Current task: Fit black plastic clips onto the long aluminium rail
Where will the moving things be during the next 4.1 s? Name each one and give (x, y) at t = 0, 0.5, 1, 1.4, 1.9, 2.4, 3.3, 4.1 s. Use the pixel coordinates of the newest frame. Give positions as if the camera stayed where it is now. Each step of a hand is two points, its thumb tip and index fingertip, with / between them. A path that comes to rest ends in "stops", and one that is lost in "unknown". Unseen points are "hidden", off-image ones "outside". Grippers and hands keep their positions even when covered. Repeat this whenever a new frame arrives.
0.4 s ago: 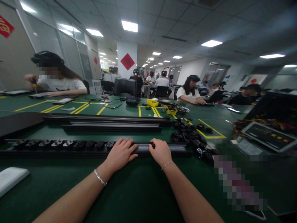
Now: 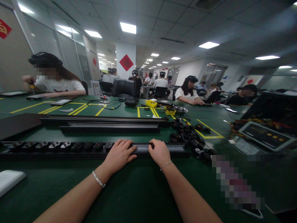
black plastic clip: (152, 146) (155, 145) (161, 144) (162, 143) (164, 144) (166, 144) (173, 144) (177, 144)
left hand: (136, 155)/(137, 147) (136, 155)/(137, 147) (136, 155)/(138, 146) (131, 150)/(131, 142) stops
right hand: (151, 145)/(150, 145) (154, 145)/(152, 142) (160, 145)/(159, 139) (161, 145)/(160, 140) (162, 145)/(160, 143) (164, 146)/(165, 140) (169, 145)/(171, 142) (174, 145)/(175, 141)

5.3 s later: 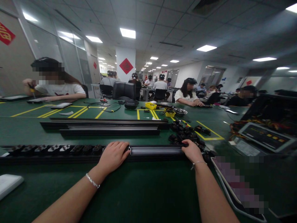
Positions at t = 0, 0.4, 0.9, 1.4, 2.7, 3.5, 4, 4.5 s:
black plastic clip: (185, 145) (186, 146) (188, 145) (193, 143) hidden hidden hidden hidden
left hand: (130, 151)/(129, 145) (130, 151)/(130, 145) (130, 151)/(129, 145) (130, 151)/(130, 144) (123, 149)/(123, 150) (123, 151)/(124, 151) (124, 150)/(125, 150) (123, 150)/(125, 149)
right hand: (184, 148)/(182, 143) (185, 148)/(183, 144) (186, 147)/(185, 145) (191, 143)/(190, 139) (126, 151)/(125, 148) (126, 153)/(125, 150) (128, 151)/(129, 149) (134, 151)/(134, 146)

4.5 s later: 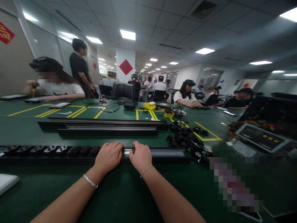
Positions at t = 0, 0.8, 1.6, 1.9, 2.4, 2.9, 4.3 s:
black plastic clip: (133, 149) (129, 150) (135, 151) (143, 150) (144, 151) (145, 152) (156, 149)
right hand: (132, 151)/(132, 146) (129, 151)/(130, 150) (135, 151)/(134, 149) (142, 151)/(140, 149) (144, 150)/(142, 148) (145, 151)/(143, 148) (156, 150)/(154, 148)

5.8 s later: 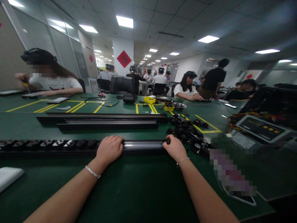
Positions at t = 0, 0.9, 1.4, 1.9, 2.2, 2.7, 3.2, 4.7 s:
black plastic clip: (168, 141) (173, 141) (177, 140) (179, 141) (181, 140) (184, 141) (188, 141) hidden
left hand: (122, 143)/(124, 141) (122, 143)/(124, 141) (122, 143)/(124, 141) (122, 143)/(124, 141) (122, 143)/(124, 141) (122, 143)/(124, 141) (122, 143)/(124, 140) (112, 146)/(116, 139)
right hand: (166, 142)/(166, 139) (170, 142)/(173, 139) (173, 142)/(178, 138) (176, 142)/(179, 139) (179, 142)/(179, 138) (182, 142)/(182, 139) (185, 142)/(185, 140) (160, 139)/(158, 134)

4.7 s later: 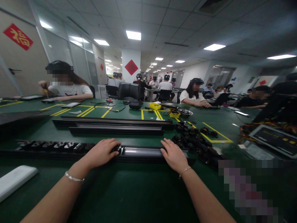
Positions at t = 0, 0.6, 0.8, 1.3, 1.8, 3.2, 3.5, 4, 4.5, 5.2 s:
black plastic clip: (121, 150) (126, 150) (127, 150) (127, 150) (129, 150) hidden (136, 150) (138, 150) stops
left hand: (118, 151)/(121, 144) (123, 151)/(126, 145) (124, 151)/(127, 145) (125, 151)/(127, 144) (127, 151)/(128, 144) unknown
right hand: (165, 147)/(163, 141) (162, 149)/(160, 145) (162, 149)/(160, 145) (162, 149)/(160, 145) (162, 149)/(160, 145) (163, 149)/(160, 145) (162, 149)/(160, 145) (162, 149)/(160, 145) (148, 152)/(146, 142) (139, 151)/(137, 148)

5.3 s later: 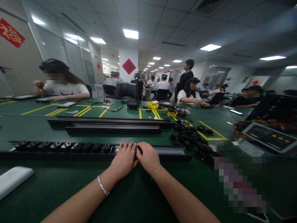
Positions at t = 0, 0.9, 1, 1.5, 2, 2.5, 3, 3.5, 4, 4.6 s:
black plastic clip: (139, 149) (146, 148) (147, 148) (149, 148) (152, 147) (154, 147) (157, 148) (159, 148) (161, 147) (165, 147)
right hand: (138, 150)/(135, 147) (146, 148)/(145, 145) (146, 148)/(146, 145) (148, 149)/(147, 147) (151, 149)/(151, 145) (154, 149)/(152, 145) (156, 149)/(155, 145) (158, 149)/(159, 146) (160, 149)/(160, 144) (164, 149)/(164, 145)

